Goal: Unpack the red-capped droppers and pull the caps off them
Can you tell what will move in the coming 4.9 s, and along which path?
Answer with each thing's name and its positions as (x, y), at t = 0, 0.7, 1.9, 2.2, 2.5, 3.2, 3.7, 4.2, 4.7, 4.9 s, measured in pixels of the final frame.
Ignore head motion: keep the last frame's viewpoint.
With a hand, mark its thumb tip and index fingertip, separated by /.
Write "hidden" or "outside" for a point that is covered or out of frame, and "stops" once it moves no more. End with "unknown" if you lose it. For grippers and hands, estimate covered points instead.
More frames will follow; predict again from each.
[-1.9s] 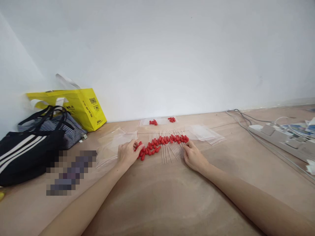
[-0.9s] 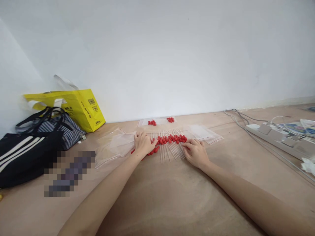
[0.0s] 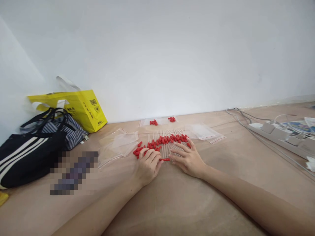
red dropper cap: (165, 159) (166, 160) (167, 163) (167, 163) (164, 162) (140, 143) (143, 143) hidden hidden hidden
clear dropper tube: (173, 160) (171, 160) (171, 163) (171, 163) (172, 161) (174, 148) (170, 147) hidden hidden hidden
left hand: (162, 160)/(162, 160) (165, 160)/(170, 156) (162, 164)/(167, 165) (162, 164)/(168, 164) (158, 163)/(164, 164) (138, 146)/(139, 143) (147, 142)/(144, 145) (152, 140)/(148, 141) unknown
right hand: (173, 162)/(170, 159) (173, 159)/(168, 158) (175, 161)/(171, 163) (176, 161)/(171, 164) (179, 160)/(173, 162) (179, 153)/(171, 148) (174, 153)/(169, 154) (187, 151)/(183, 150) (175, 164)/(175, 154) (173, 161)/(174, 151)

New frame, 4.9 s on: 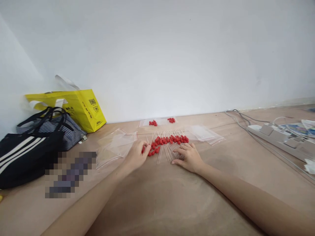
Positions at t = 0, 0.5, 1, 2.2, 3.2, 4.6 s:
red dropper cap: (144, 148) (160, 165) (164, 165) (157, 163) (139, 145) hidden
clear dropper tube: (152, 140) (171, 163) (170, 164) (172, 161) (179, 149) hidden
left hand: (150, 146)/(149, 150) (162, 166)/(160, 169) (165, 165)/(166, 162) (156, 164)/(160, 165) (138, 147)/(137, 148) (155, 171)/(155, 169)
right hand: (172, 163)/(174, 153) (178, 170)/(174, 159) (174, 163)/(168, 163) (176, 162)/(172, 163) (181, 151)/(180, 155) (185, 162)/(182, 149)

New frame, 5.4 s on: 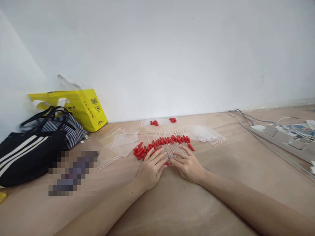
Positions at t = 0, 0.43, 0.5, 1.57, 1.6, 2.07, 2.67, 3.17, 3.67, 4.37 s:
red dropper cap: (167, 163) (166, 166) (166, 166) (140, 140) (141, 139) hidden hidden hidden hidden hidden
clear dropper tube: (171, 164) (170, 166) (170, 166) (165, 150) (165, 149) hidden hidden hidden hidden hidden
red dropper cap: hidden hidden hidden hidden hidden hidden (147, 141) (159, 168) (163, 165) (162, 168)
clear dropper tube: hidden hidden hidden hidden hidden hidden (145, 129) (167, 168) stops
left hand: (166, 165)/(169, 161) (162, 166)/(167, 167) (162, 166)/(167, 167) (141, 142)/(139, 140) (142, 142)/(140, 141) (150, 138)/(147, 141) (145, 130)/(146, 133) (167, 169)/(164, 166) (162, 166)/(167, 161) (159, 166)/(162, 169)
right hand: (174, 163)/(170, 164) (174, 164)/(171, 166) (174, 164)/(170, 166) (171, 156)/(166, 158) (170, 156)/(166, 158) (165, 158)/(164, 158) (182, 159)/(179, 159) (172, 164)/(168, 166) (170, 166)/(165, 162) (174, 166)/(171, 169)

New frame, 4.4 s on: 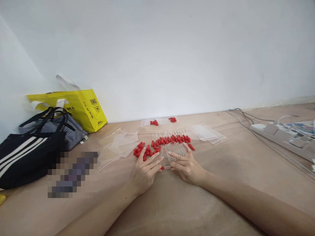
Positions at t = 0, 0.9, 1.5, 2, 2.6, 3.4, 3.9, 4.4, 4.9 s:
red dropper cap: (162, 168) (141, 144) hidden hidden hidden hidden hidden hidden hidden
clear dropper tube: (168, 168) (165, 151) hidden hidden hidden hidden hidden hidden hidden
red dropper cap: hidden hidden hidden hidden (162, 159) (165, 161) (165, 164) (158, 162) (144, 140)
clear dropper tube: hidden hidden hidden hidden (170, 157) (169, 162) (170, 164) (171, 159) (167, 150)
left hand: (159, 167)/(163, 169) (145, 145)/(143, 144) (154, 141)/(150, 143) (154, 136)/(152, 137) (160, 159)/(159, 163) (165, 162)/(167, 160) (160, 165)/(165, 166) (154, 162)/(157, 160) (144, 142)/(144, 138)
right hand: (175, 166)/(171, 169) (169, 158)/(164, 158) (165, 173)/(164, 153) (164, 163)/(164, 148) (176, 161)/(171, 153) (171, 161)/(166, 159) (172, 164)/(170, 164) (177, 159)/(172, 154) (170, 152)/(167, 152)

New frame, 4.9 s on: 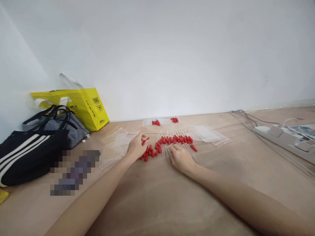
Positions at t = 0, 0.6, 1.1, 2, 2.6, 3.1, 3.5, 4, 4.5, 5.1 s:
red dropper cap: hidden hidden hidden (169, 161) (169, 164) (168, 166) (168, 166) (156, 162) (143, 150) (148, 143)
clear dropper tube: hidden hidden hidden (174, 161) (174, 165) (173, 166) (173, 167) (178, 161) (181, 151) (176, 148)
left hand: (146, 141)/(146, 137) (167, 139)/(161, 141) (157, 143)/(155, 147) (167, 162)/(171, 157) (165, 165)/(169, 165) (165, 168)/(168, 168) (165, 168)/(168, 170) (157, 164)/(161, 166) (144, 152)/(147, 147) (149, 146)/(147, 145)
right hand: (172, 153)/(169, 152) (167, 154)/(169, 154) (182, 155)/(179, 149) (177, 161)/(171, 159) (176, 163)/(173, 163) (177, 164)/(173, 165) (177, 166)/(173, 166) (181, 162)/(177, 162) (183, 155)/(176, 149) (180, 152)/(175, 150)

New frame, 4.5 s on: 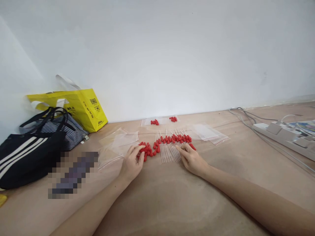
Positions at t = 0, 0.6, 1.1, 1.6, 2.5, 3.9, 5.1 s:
red dropper cap: (141, 150) (147, 143) hidden hidden hidden hidden hidden
red dropper cap: hidden hidden hidden hidden (154, 159) (166, 163) (136, 144)
clear dropper tube: hidden hidden hidden hidden (167, 153) (171, 163) (181, 144)
left hand: (143, 153)/(145, 148) (147, 146)/(146, 146) (155, 140)/(152, 143) (153, 133)/(150, 138) (159, 158)/(156, 157) (162, 163)/(167, 165) (139, 146)/(137, 144)
right hand: (182, 154)/(175, 148) (179, 152)/(173, 150) (182, 150)/(177, 147) (181, 158)/(180, 152) (177, 156)/(175, 146) (176, 160)/(171, 164) (185, 149)/(180, 149)

